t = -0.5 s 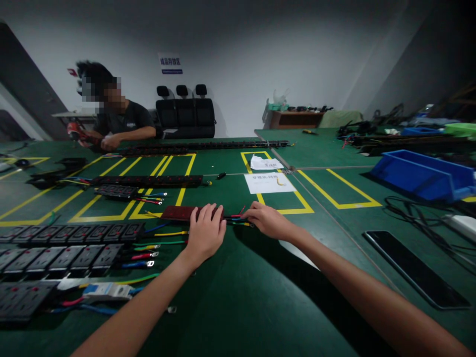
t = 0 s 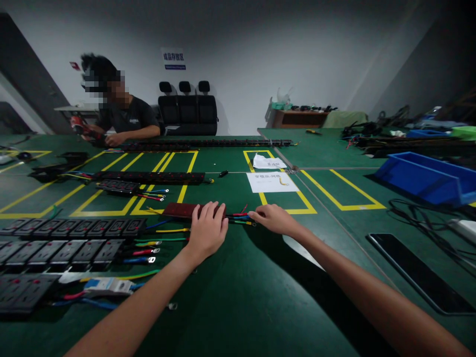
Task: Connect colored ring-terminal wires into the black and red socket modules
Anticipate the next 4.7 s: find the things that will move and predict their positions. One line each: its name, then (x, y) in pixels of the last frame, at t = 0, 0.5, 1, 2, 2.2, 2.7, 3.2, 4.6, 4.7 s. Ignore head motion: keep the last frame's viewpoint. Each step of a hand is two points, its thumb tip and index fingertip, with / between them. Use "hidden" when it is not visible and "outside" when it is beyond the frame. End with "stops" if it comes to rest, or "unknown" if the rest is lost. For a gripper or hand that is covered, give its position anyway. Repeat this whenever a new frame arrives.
right hand: (248, 212)/(259, 223) (247, 215)/(258, 226) (249, 207)/(262, 222) (251, 209)/(261, 219) (252, 212)/(260, 218) (247, 221)/(252, 222) (246, 225)/(247, 223) (245, 222)/(252, 227) (245, 222)/(252, 227)

